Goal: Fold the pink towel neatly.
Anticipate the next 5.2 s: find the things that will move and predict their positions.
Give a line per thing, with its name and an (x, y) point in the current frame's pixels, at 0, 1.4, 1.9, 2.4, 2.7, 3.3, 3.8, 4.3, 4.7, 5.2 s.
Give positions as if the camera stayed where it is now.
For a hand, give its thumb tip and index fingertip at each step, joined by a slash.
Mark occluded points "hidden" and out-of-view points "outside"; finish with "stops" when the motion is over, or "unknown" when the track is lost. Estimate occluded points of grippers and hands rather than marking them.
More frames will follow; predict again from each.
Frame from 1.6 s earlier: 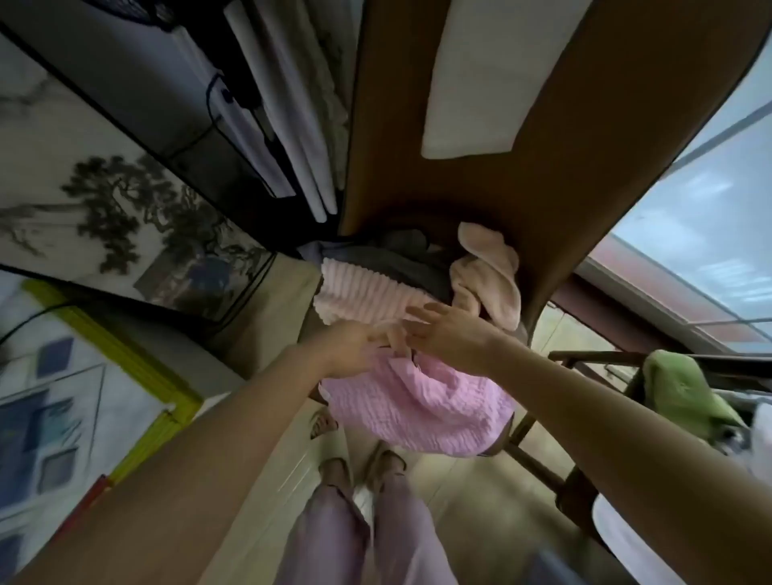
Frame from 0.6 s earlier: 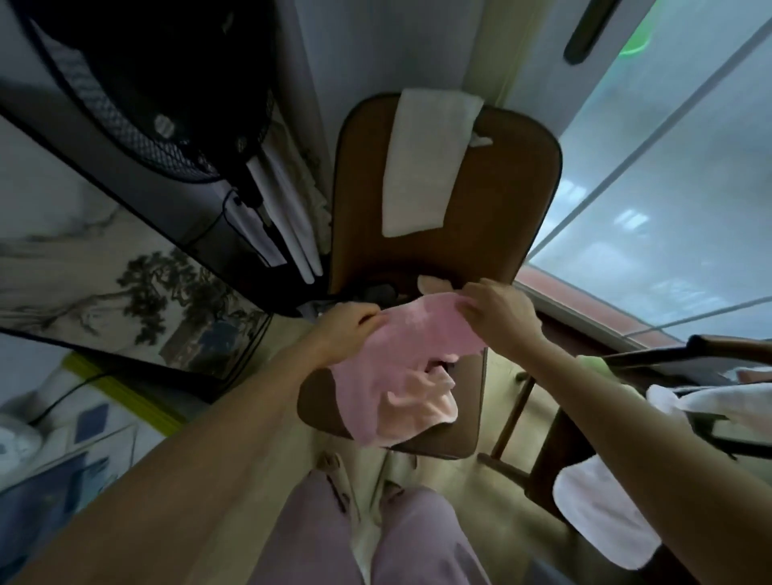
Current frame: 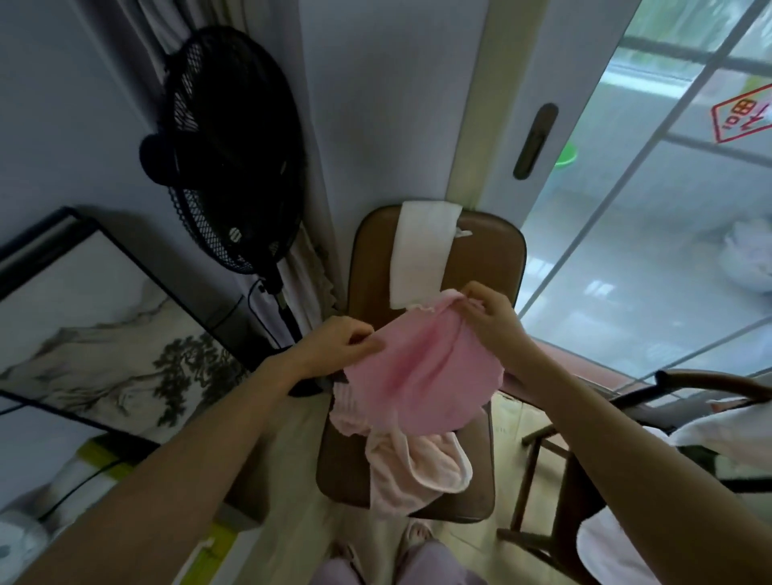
bright pink textured towel: (425, 368) (419, 381) (418, 387) (416, 316) (402, 361) (386, 345) (384, 333) (385, 302) (414, 316) (431, 328)
left hand: (389, 340)/(360, 354) (394, 324)/(393, 313) (413, 316)/(421, 325) (399, 292)/(398, 276) (400, 292)/(395, 282) (407, 285)/(406, 252) (406, 228)/(409, 228) (373, 212)/(392, 202) (354, 247)/(353, 254) (344, 237)/(341, 241)
right hand: (457, 300)/(454, 309) (442, 340)/(435, 339) (434, 334)/(429, 320) (446, 284)/(438, 285) (407, 298)/(405, 296) (404, 289)/(406, 286) (413, 286)/(437, 273) (447, 285)/(434, 285) (474, 280)/(472, 289) (486, 277)/(487, 277)

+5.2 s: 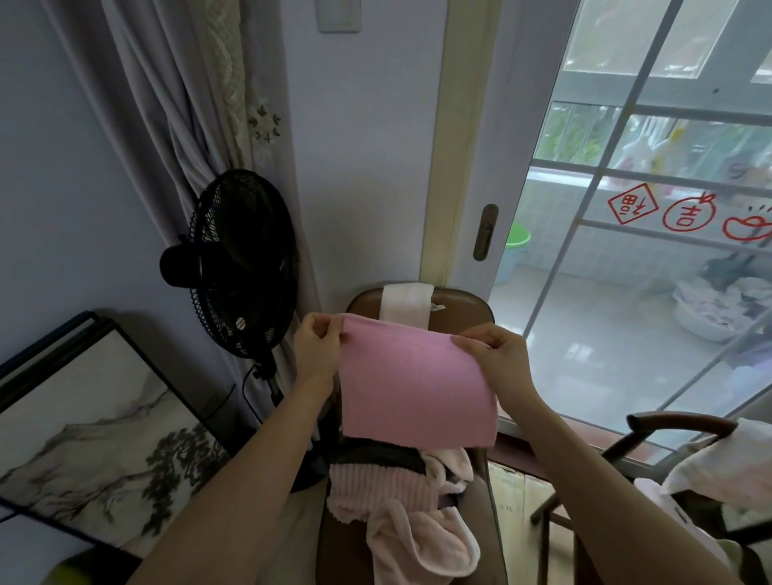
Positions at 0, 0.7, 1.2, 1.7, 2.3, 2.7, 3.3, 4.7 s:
bright pink textured towel: (416, 386) (407, 367) (410, 406) (422, 471) (398, 401) (396, 477) (401, 503) (388, 497)
left hand: (338, 317)/(336, 320) (335, 329)/(332, 325) (355, 365)/(356, 367) (364, 438)/(370, 440) (341, 404)/(351, 407) (348, 494)/(351, 492) (363, 534)/(364, 539) (358, 489)/(349, 487)
right hand: (455, 338)/(455, 338) (454, 348)/(454, 342) (457, 369)/(456, 375) (459, 434)/(465, 441) (435, 393)/(445, 395) (430, 482)/(440, 481) (426, 505)/(428, 505) (409, 462)/(412, 462)

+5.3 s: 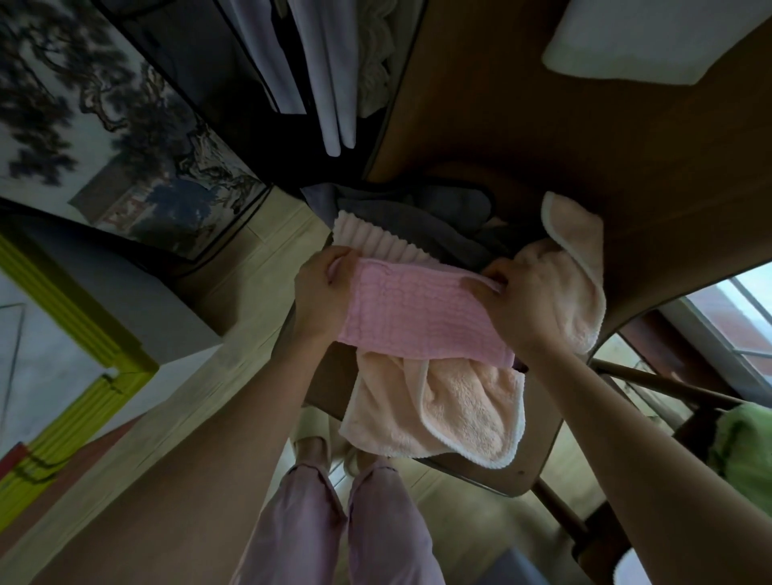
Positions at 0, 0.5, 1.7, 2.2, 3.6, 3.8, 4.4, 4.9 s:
bright pink textured towel: (422, 312) (441, 308) (458, 297) (454, 296) (443, 295) (443, 297) (459, 299) (500, 319)
left hand: (346, 254)/(354, 249) (446, 270)/(441, 250) (390, 264)/(384, 246) (344, 324)/(353, 320) (500, 314)/(493, 264) (486, 309)/(490, 263) (456, 291)/(462, 247) (504, 281)/(484, 286)
right hand: (470, 275)/(479, 276) (487, 280)/(491, 260) (536, 241)/(558, 220) (378, 305)/(382, 262) (510, 341)/(532, 313) (532, 330)/(542, 324) (504, 269)/(530, 262) (580, 269)/(576, 276)

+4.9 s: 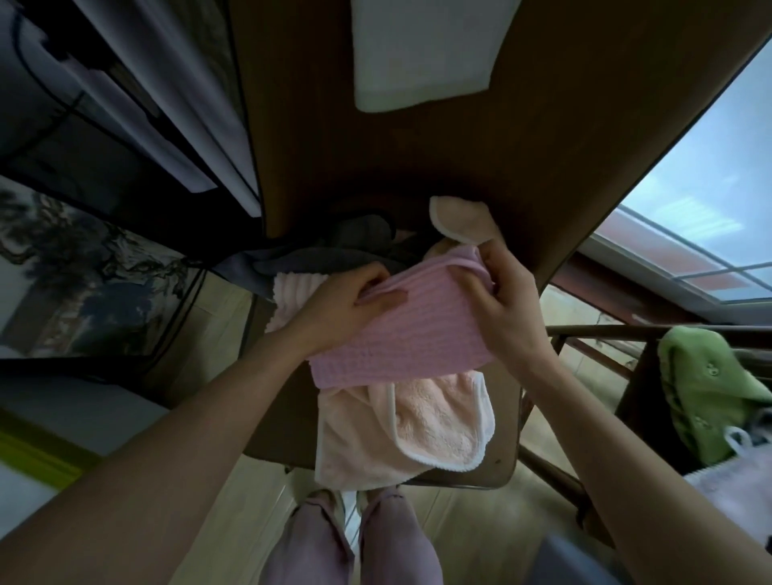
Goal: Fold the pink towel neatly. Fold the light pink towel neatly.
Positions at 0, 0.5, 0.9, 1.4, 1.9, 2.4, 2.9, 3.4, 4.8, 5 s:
bright pink textured towel: (408, 328) (338, 286) (317, 307) (375, 266) (383, 268) (415, 247) (408, 224) stops
light peach towel with white trim and loop: (402, 428) (402, 428) (402, 428) (402, 428) (402, 428) (402, 428) (402, 428) (402, 428) (396, 485) (387, 455)
crumpled peach towel: (463, 223) (464, 241) (433, 288) (448, 317) stops
dark gray cloth: (332, 251) (332, 251) (360, 325) (339, 315) stops
left hand: (404, 292)/(386, 303) (334, 227)/(336, 251) (323, 237)/(333, 242) (412, 187)/(433, 192) (421, 191)/(439, 203) (385, 205)/(362, 210) (371, 213)/(377, 202) (380, 235)/(378, 199) (340, 412)/(343, 436) (303, 381)/(292, 421)
right hand: (456, 264)/(457, 270) (419, 245)/(454, 223) (388, 345)/(405, 285) (446, 228)/(447, 192) (443, 225)/(443, 196) (487, 201)/(489, 199) (453, 221)/(461, 205) (435, 247)/(452, 216) (472, 474)/(484, 499) (552, 465)/(536, 475)

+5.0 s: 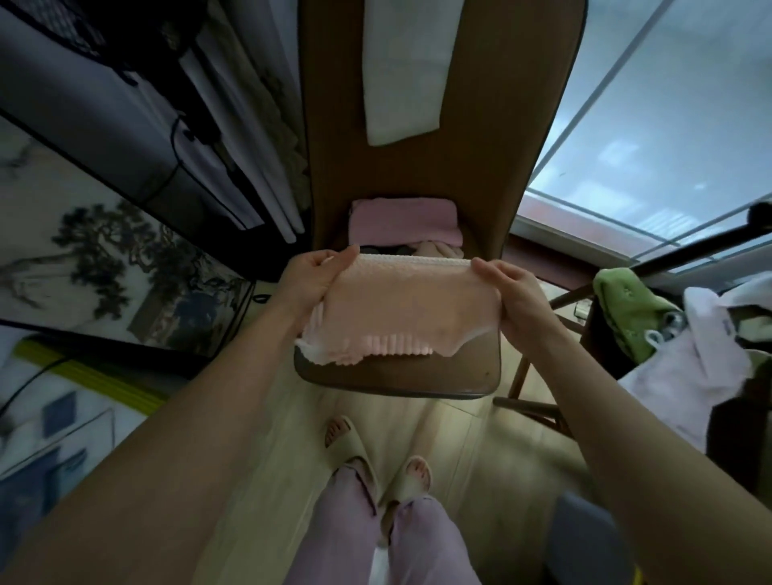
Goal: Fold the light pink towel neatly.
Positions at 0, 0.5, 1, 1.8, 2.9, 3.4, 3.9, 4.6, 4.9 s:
light peach towel with white trim and loop: (401, 303) (390, 266) (406, 185) (389, 294) (390, 294) (398, 297) (402, 289) stops
left hand: (359, 247)/(354, 273) (323, 218)/(325, 225) (329, 142)/(331, 148) (329, 296)/(330, 303) (338, 274)/(340, 282) (341, 267)/(341, 274) (340, 256)/(339, 256) (413, 282)/(401, 255) (424, 307)/(415, 278)
right hand: (467, 262)/(466, 279) (461, 241)/(454, 242) (487, 137)/(473, 145) (447, 289)/(442, 292) (449, 265)/(443, 275) (458, 275)/(455, 273) (460, 260)/(459, 269) (469, 260)/(468, 271) (473, 265)/(469, 276)

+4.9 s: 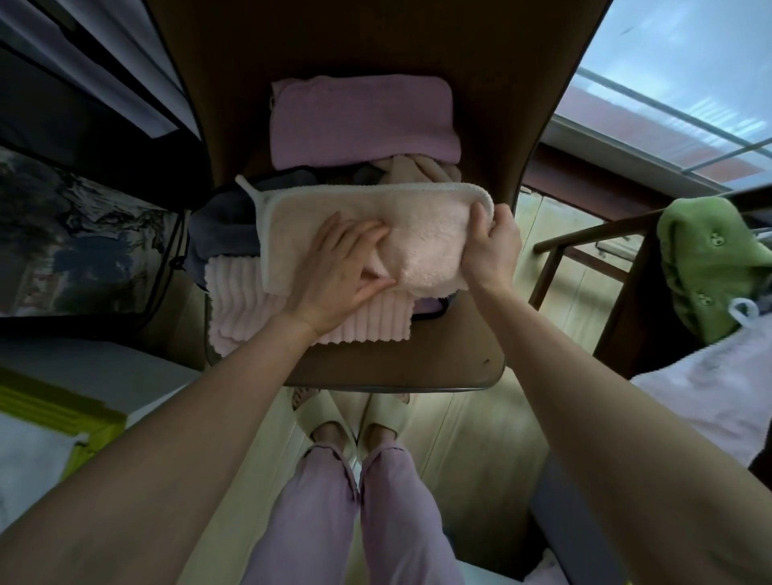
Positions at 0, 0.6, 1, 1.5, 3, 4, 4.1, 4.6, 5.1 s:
light peach towel with white trim and loop: (372, 235) (372, 235) (372, 240) (368, 243) (305, 226) (317, 227) (314, 223) (309, 230) (341, 238)
left hand: (395, 276)/(381, 225) (376, 281)/(373, 256) (372, 301)/(371, 297) (418, 256)/(402, 192) (226, 203)/(264, 219) (259, 189)/(261, 186) (250, 182)/(255, 184) (253, 200)/(262, 207) (282, 185)/(291, 181)
right hand: (477, 202)/(471, 220) (458, 247)/(465, 254) (468, 232)/(474, 243) (464, 198)/(454, 220) (255, 227)/(252, 219) (341, 168)/(364, 166) (347, 163)/(362, 163) (353, 250)/(314, 212) (383, 199)/(370, 221)

